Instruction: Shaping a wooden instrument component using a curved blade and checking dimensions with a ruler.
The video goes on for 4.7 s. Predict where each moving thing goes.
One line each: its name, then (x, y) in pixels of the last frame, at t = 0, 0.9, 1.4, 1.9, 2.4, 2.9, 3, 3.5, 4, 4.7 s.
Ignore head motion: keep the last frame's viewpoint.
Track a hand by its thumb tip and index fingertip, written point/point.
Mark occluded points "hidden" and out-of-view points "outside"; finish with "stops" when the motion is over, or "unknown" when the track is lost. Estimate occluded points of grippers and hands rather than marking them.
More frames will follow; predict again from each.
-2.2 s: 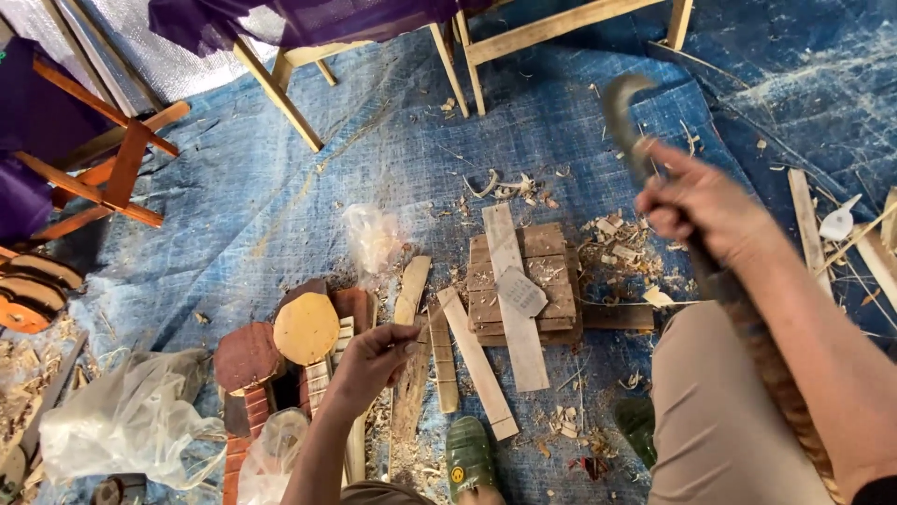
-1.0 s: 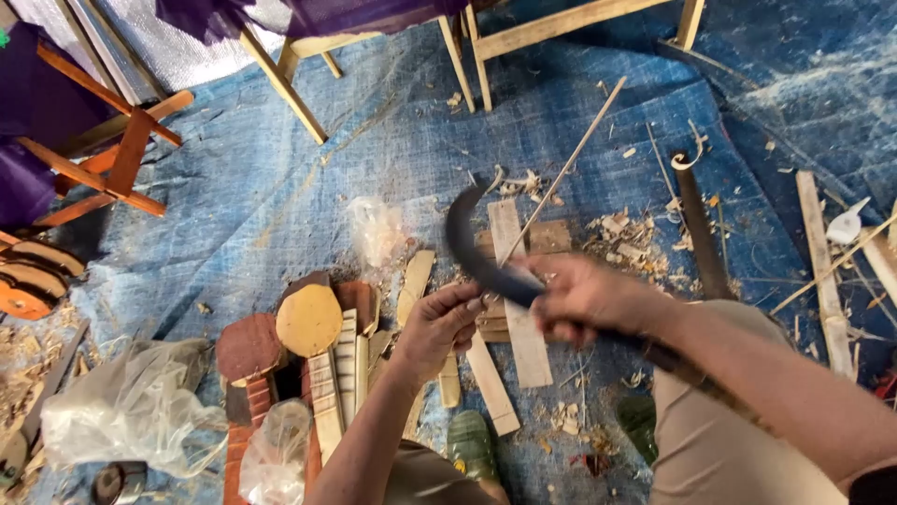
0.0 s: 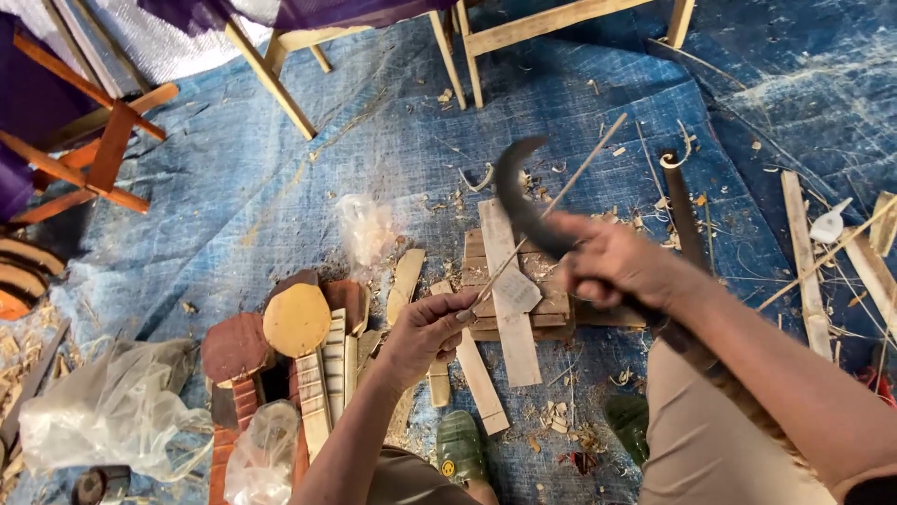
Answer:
curved billhook knife with long handle: (645, 311) (621, 348) (625, 342) (614, 347) (637, 323) (688, 292) (711, 265) (609, 347) (618, 341) (672, 298)
long thin wooden stick: (547, 210) (548, 208) (543, 210) (545, 213) (541, 223) (513, 252) (516, 247) (570, 186) (574, 191) (562, 214)
left hand: (465, 312)/(475, 298) (461, 312)/(471, 296) (455, 316)/(465, 301) (456, 316)/(466, 301) (447, 318)/(457, 303) (425, 330)/(437, 316) (418, 332)/(430, 319) (478, 287)/(493, 273) (481, 289)/(494, 274) (469, 300)/(482, 283)
right hand: (563, 263)/(545, 214) (531, 314)/(506, 264) (534, 302)/(508, 252) (529, 309)/(504, 259) (557, 274)/(537, 228) (606, 221)/(593, 178) (649, 191)/(647, 144) (529, 296)/(514, 256) (536, 291)/(528, 246) (599, 230)/(596, 180)

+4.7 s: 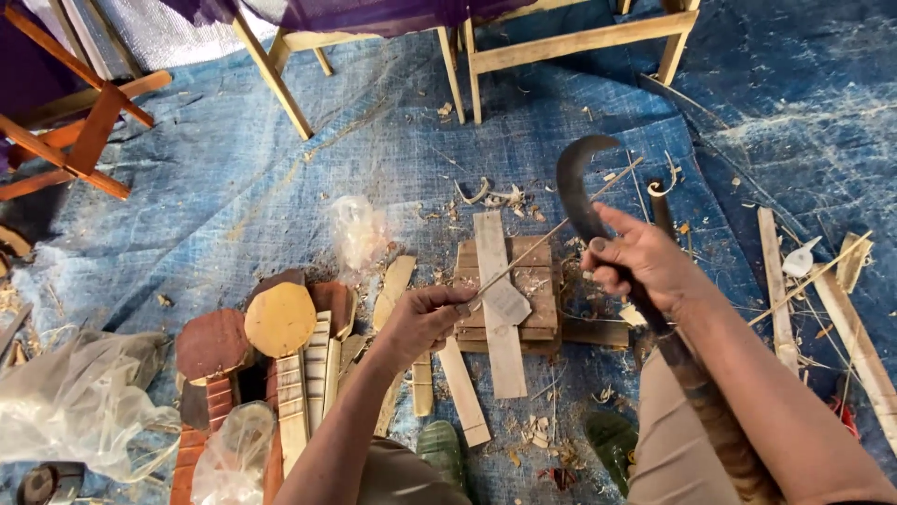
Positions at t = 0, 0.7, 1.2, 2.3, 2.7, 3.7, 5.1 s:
curved billhook knife with long handle: (656, 320) (620, 384) (717, 316) (681, 329) (690, 328) (678, 332) (654, 327)
small piece of sandpaper: (507, 302) (507, 302) (507, 302) (507, 302) (507, 302) (494, 302) (373, 387)
left hand: (457, 312)/(470, 296) (455, 315)/(464, 299) (364, 336)/(376, 316) (295, 475)/(291, 453) (274, 444)/(265, 440) (502, 330)/(501, 326) (471, 362)/(482, 375)
right hand: (588, 249)/(587, 201) (532, 318)/(510, 267) (663, 226)/(655, 188) (629, 248)/(622, 228) (631, 250)/(623, 229) (606, 255)/(621, 234) (594, 263)/(590, 240)

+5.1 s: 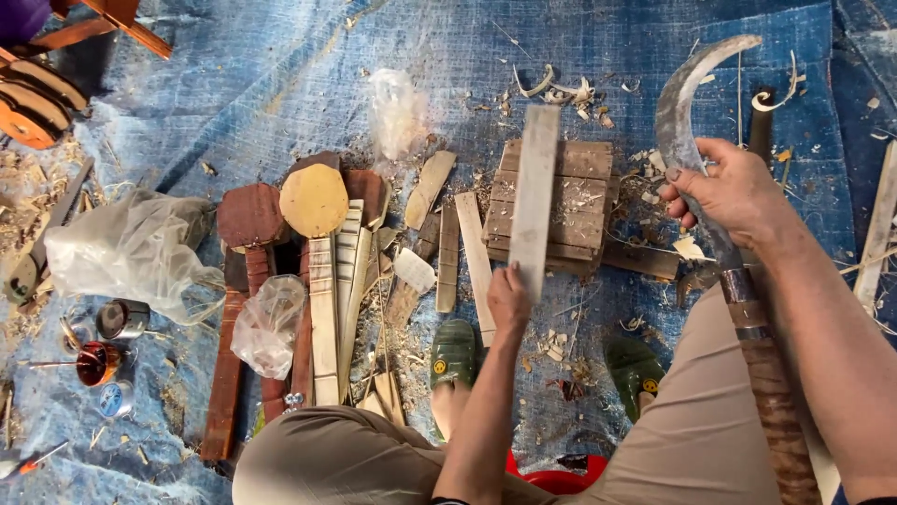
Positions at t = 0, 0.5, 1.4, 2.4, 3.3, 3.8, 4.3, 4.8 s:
curved billhook knife with long handle: (729, 260) (740, 261) (752, 288) (822, 251) (635, 213) (561, 69) (561, 69) hidden
wide pale wooden plank: (533, 201) (440, 244) (454, 255) stops
narrow pale wooden slat: (476, 267) (476, 267) (482, 275) (482, 257) (394, 99) (388, 41) (397, 81) (396, 77)
square slatted wooden block: (552, 198) (552, 198) (552, 198) (552, 198) (552, 198) (526, 192) (545, 204) (549, 199)
left hand: (510, 265)/(519, 279) (426, 299)/(427, 309) (500, 331)/(483, 318) (463, 301)/(448, 298) (365, 178)/(372, 204) (377, 183)/(373, 193) (376, 203)/(374, 213) (384, 198)/(376, 206)
right hand: (676, 175)/(679, 146) (684, 174)/(688, 146) (680, 193)/(693, 157) (648, 193)/(661, 166) (644, 246)/(658, 244) (536, 198)/(556, 206) (578, 170)/(600, 178) (607, 151)/(608, 155)

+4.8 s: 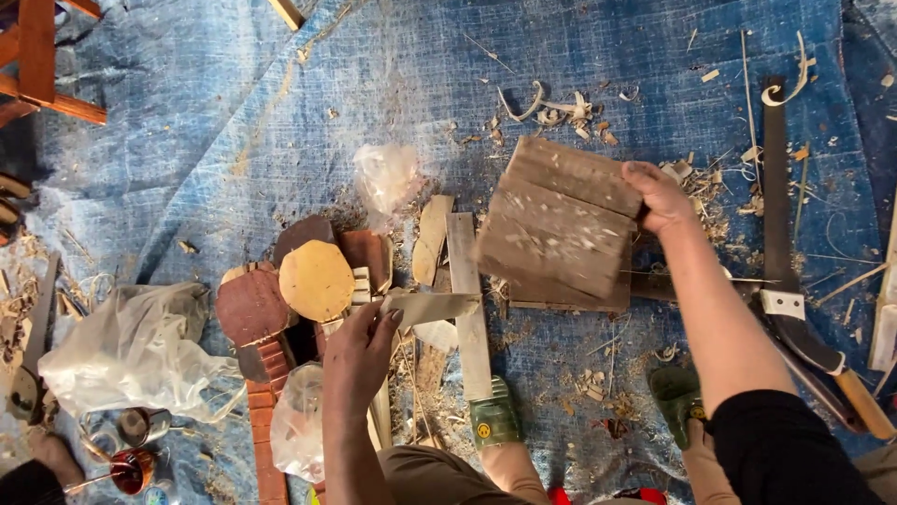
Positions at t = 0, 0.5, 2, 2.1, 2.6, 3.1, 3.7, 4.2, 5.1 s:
curved billhook knife with long handle: hidden hidden (798, 446) (781, 403) (848, 448) (780, 472) outside (772, 473) (725, 425)
narrow pale wooden slat: (425, 307) (437, 299) (494, 307) (492, 297) (511, 268) (513, 203) (515, 205) (510, 203) (502, 207)
square slatted wooden block: (561, 222) (579, 249) (589, 252) stops
left hand: (394, 316)/(385, 321) (407, 311)/(397, 314) (376, 305)/(391, 311) (401, 293)/(410, 298) (455, 267)/(443, 276) (492, 195)/(457, 195) (540, 204)/(521, 186) (494, 193)/(480, 175) (479, 201)/(459, 182)
right hand: (626, 168)/(625, 168) (627, 193)/(629, 187) (673, 314)/(681, 282) (708, 348)/(720, 312) (730, 384)/(744, 343) (645, 372)/(638, 364) (647, 386)/(644, 360) (634, 374)/(634, 356) (616, 353)/(613, 330)

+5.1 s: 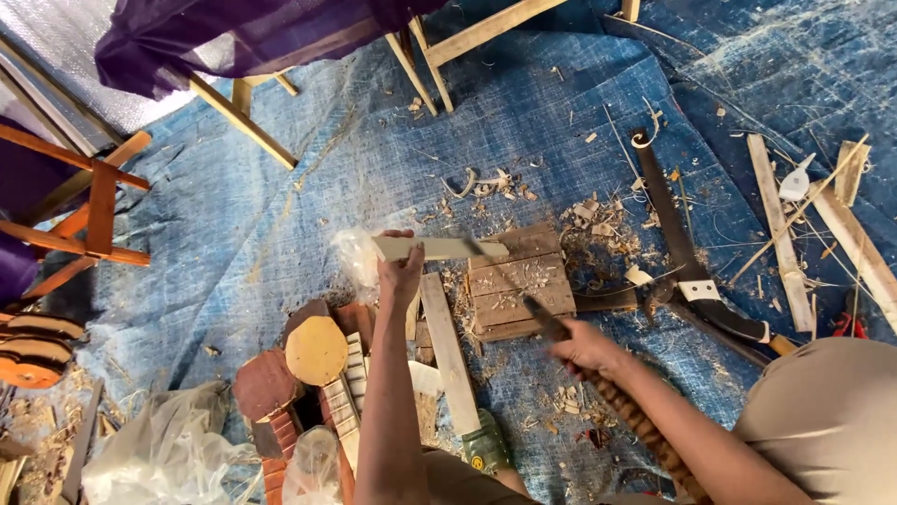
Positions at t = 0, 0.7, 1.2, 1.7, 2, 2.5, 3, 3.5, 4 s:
curved billhook knife with long handle: (547, 320) (554, 316) (542, 317) (546, 316) (539, 324) (529, 333) (519, 338) (533, 328) (543, 331)
left hand: (421, 246)/(405, 234) (421, 245)/(405, 234) (421, 245)/(404, 234) (420, 248)/(401, 237) (409, 234)/(390, 230) (384, 242)/(381, 238) (383, 238)/(386, 242) (391, 236)/(365, 239) (415, 227)/(393, 231)
right hand: (549, 351)/(547, 337) (555, 350)/(552, 335) (548, 352)/(546, 338) (548, 350)/(549, 339) (540, 357)/(538, 346) (532, 365)/(532, 350) (524, 374)/(524, 358) (533, 361)/(537, 350) (548, 369)/(550, 346)

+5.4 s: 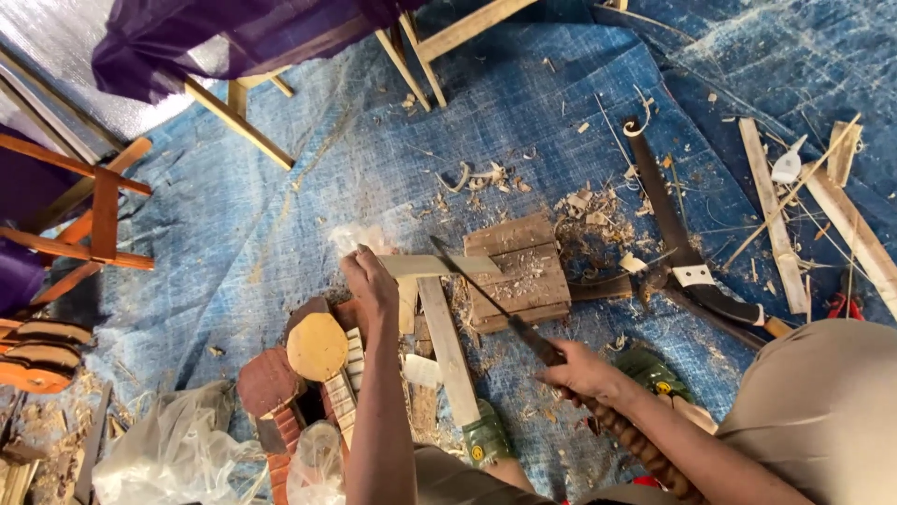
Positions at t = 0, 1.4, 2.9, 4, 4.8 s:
curved billhook knife with long handle: (531, 339) (518, 354) (517, 355) (624, 328) (528, 345)
left hand: (356, 247)/(368, 257) (356, 251)/(366, 259) (361, 250)/(369, 258) (384, 244)/(377, 253) (370, 255)/(373, 260)
right hand: (538, 377)/(535, 355) (527, 398)/(523, 372) (526, 399)/(522, 377) (622, 358)/(626, 346) (533, 388)/(533, 362)

